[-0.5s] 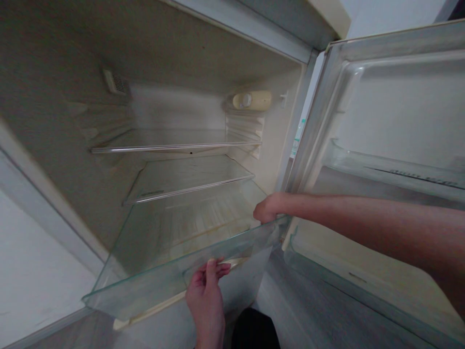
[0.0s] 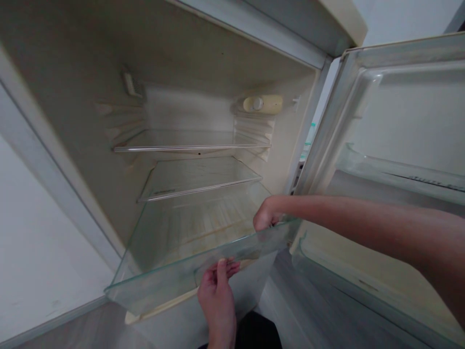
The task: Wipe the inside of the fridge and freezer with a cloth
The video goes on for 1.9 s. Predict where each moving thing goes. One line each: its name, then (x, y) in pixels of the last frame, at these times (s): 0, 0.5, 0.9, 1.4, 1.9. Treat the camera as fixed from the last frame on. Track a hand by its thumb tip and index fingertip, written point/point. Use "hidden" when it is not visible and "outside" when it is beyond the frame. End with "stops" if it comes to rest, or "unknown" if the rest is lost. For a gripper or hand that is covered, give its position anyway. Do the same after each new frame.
white cleaning cloth: (267, 234) (198, 255) (129, 262) (267, 228) (250, 247)
right hand: (257, 251)/(265, 252) (198, 250)/(206, 260) (129, 255)/(140, 262) (269, 227)/(274, 229) (238, 252)/(246, 260)

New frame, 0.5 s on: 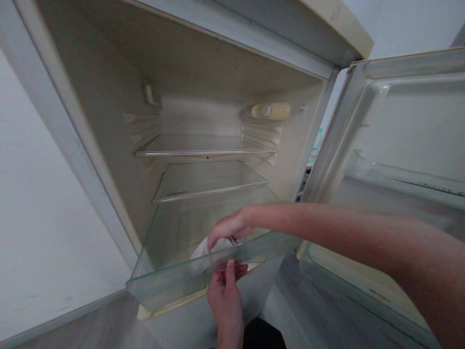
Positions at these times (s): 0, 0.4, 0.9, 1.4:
white cleaning cloth: (209, 255) (148, 258) (274, 232) (257, 250)
right hand: (209, 250)/(216, 260) (148, 251)/(158, 257) (276, 231)/(282, 233) (246, 254)/(254, 263)

